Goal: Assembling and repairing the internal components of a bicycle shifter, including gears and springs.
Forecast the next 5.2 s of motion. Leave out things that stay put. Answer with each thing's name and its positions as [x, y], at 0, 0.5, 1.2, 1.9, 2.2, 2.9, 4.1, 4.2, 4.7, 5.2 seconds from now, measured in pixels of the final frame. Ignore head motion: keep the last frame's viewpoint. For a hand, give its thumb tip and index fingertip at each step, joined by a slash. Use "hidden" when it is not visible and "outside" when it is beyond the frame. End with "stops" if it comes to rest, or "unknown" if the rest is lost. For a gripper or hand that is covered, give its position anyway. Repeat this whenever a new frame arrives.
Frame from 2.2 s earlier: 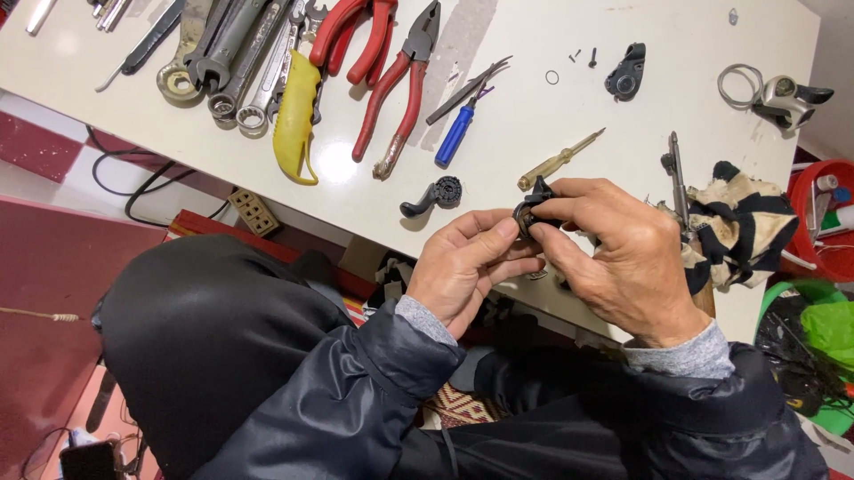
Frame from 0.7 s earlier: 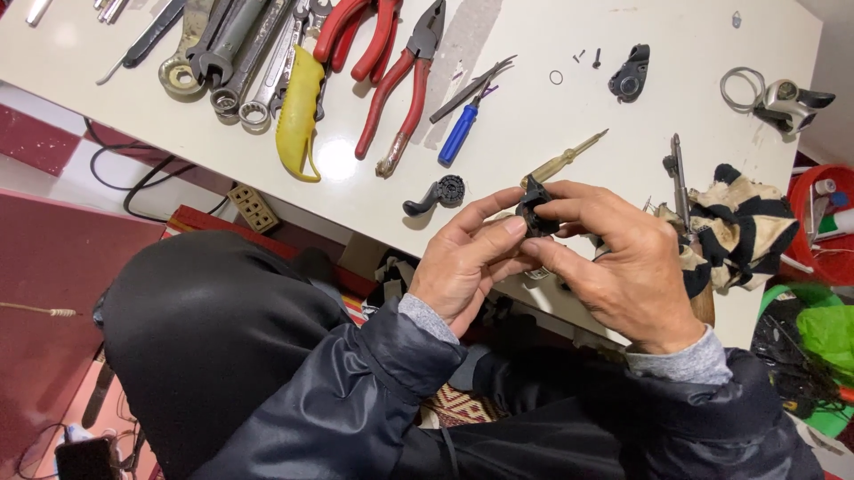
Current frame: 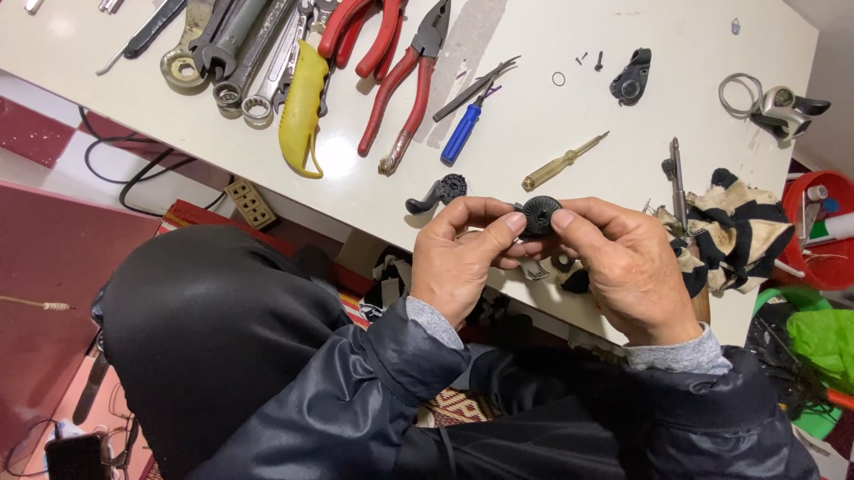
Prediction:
black round ribbed shifter mechanism: [538, 217] [533, 210] [536, 205] [536, 203] [538, 200] [550, 248] [511, 213] [512, 214] [519, 218] [524, 222]
tiny silver nut: hidden hidden hidden hidden hidden [534, 214] [534, 214] [534, 214] [543, 219] [555, 226]
left hand: [515, 223]/[509, 215] [510, 216]/[518, 201] [508, 221]/[523, 192] [509, 219]/[515, 178] [520, 224]/[521, 174] [535, 250]/[538, 239] [508, 216]/[503, 194] [509, 218]/[505, 197] [513, 218]/[511, 199] [512, 229]/[519, 208]
right hand: [563, 221]/[540, 214] [552, 240]/[544, 211] [533, 246]/[541, 213] [537, 239]/[544, 225] [545, 235]/[545, 221] [572, 251]/[563, 240] [554, 218]/[550, 206] [545, 218]/[541, 206] [530, 223]/[536, 219] [566, 233]/[564, 233]

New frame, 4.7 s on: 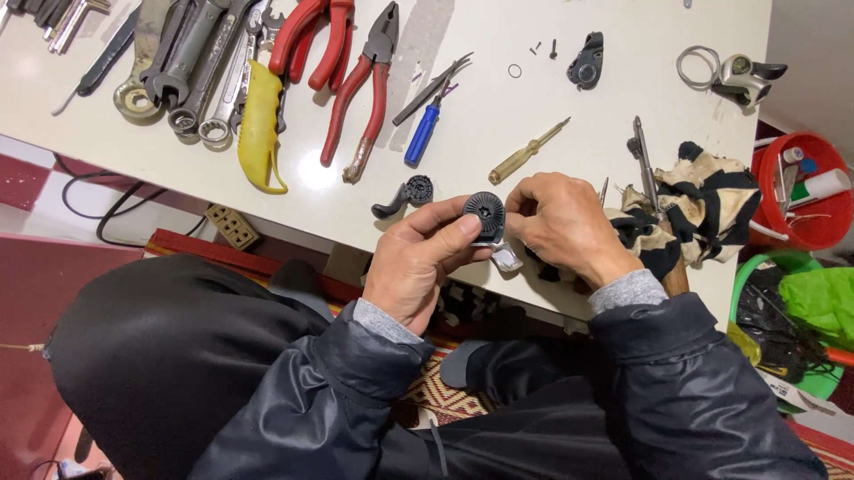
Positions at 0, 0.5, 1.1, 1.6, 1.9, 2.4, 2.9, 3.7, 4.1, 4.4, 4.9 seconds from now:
black round ribbed shifter mechanism: [484, 219] [491, 222] [495, 225] [499, 228] [502, 228] [497, 226] [501, 219] [498, 225] [460, 217] [453, 206] [483, 230]
left hand: [477, 220]/[476, 201] [479, 231]/[485, 208] [487, 239]/[492, 217] [492, 241]/[496, 219] [493, 244]/[496, 218] [490, 243]/[492, 217] [496, 244]/[494, 213] [487, 234]/[491, 215] [457, 220]/[459, 202] [446, 205]/[446, 193] [474, 230]/[479, 215]
right hand: [503, 222]/[510, 217] [528, 229]/[527, 230] [511, 232]/[499, 204] [514, 232]/[511, 207] [516, 234]/[515, 209] [514, 234]/[511, 208] [515, 227]/[517, 202] [525, 224]/[516, 205] [527, 221]/[519, 202] [499, 265]/[512, 221] [533, 247]/[504, 233]

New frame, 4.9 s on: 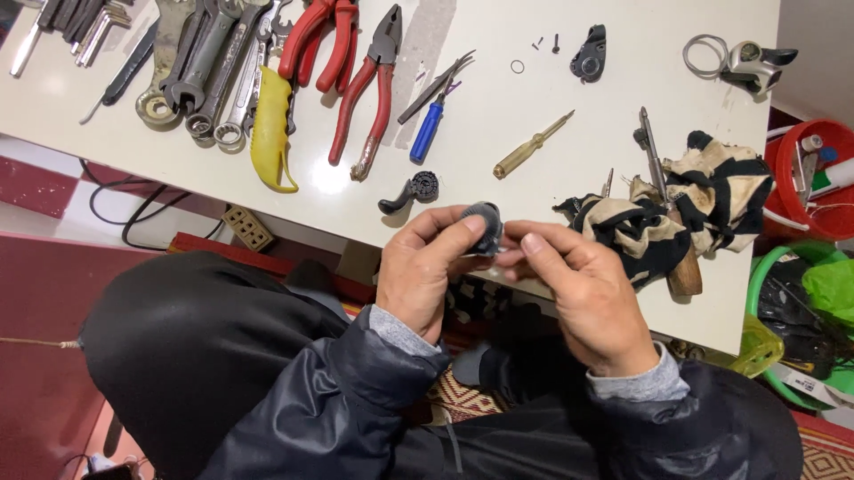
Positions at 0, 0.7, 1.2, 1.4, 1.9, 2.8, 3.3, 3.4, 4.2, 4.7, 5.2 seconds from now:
black round ribbed shifter mechanism: [482, 228] [520, 268] [518, 278] [508, 286] stops
left hand: [473, 228]/[478, 214] [510, 268]/[517, 253] [512, 282]/[517, 267] [504, 292]/[508, 274] [503, 292]/[496, 281] [504, 309]/[489, 295] [505, 309]/[493, 297] stops
right hand: [531, 243]/[505, 230] [548, 278]/[527, 267] [537, 296]/[534, 272] [527, 302]/[524, 278] [522, 302]/[519, 279] [523, 308]/[513, 283] [524, 307]/[511, 280] [526, 306]/[511, 279] [533, 304]/[518, 280] [525, 306]/[507, 281] [530, 304]/[521, 287]

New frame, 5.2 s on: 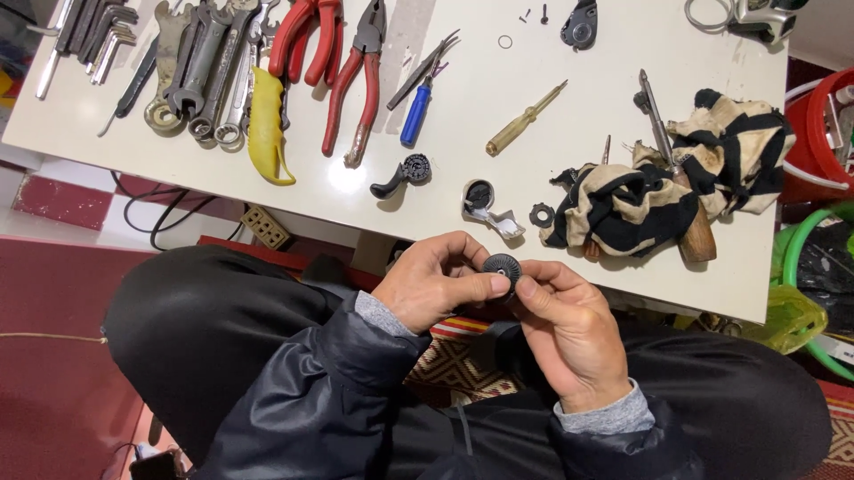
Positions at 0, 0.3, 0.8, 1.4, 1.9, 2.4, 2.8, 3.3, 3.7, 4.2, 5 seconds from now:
black round ribbed shifter mechanism: [500, 273] [503, 269] [512, 266] [510, 269] [509, 280] [512, 280] [511, 279] [514, 275] [514, 276] [517, 277] [522, 278]
tiny silver nut: [500, 272] [503, 269] [515, 261] [510, 266] [508, 279] [511, 278] [510, 278] [514, 277] [515, 276] [518, 276] [522, 275]
left hand: [498, 285]/[491, 275] [502, 290]/[495, 269] [484, 244]/[493, 246] [501, 280]/[508, 257] [500, 294]/[511, 260] [498, 293]/[515, 261] [499, 294]/[511, 259] [506, 298]/[513, 262] [507, 298]/[512, 264] [505, 297]/[517, 262] [502, 274]/[517, 263]
right hand: [527, 286]/[518, 269] [531, 281]/[520, 265] [539, 277]/[531, 261] [537, 281]/[527, 264] [536, 291]/[534, 252] [536, 290]/[531, 256] [535, 289]/[528, 259] [535, 285]/[527, 257] [535, 284]/[527, 258] [537, 285]/[533, 259] [546, 281]/[538, 257]

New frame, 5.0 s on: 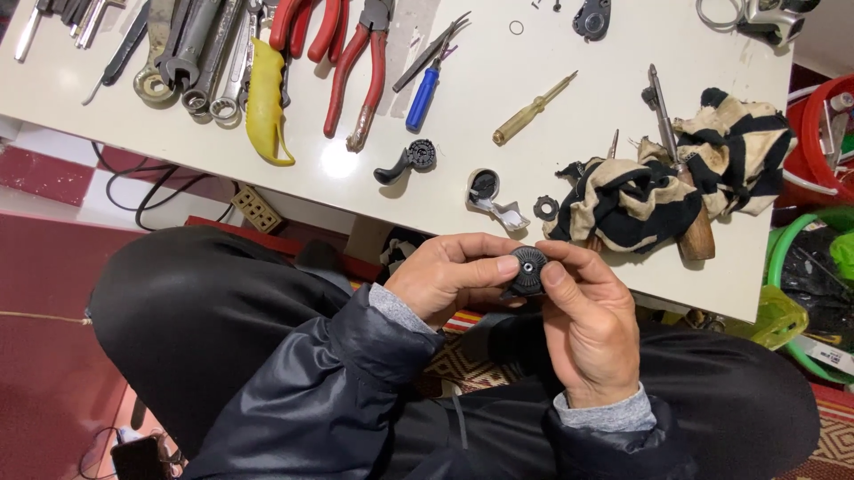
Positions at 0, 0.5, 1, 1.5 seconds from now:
right hand: [552, 273]/[543, 249] [548, 270]/[542, 246] [530, 286]/[544, 239] [532, 287]/[547, 238]

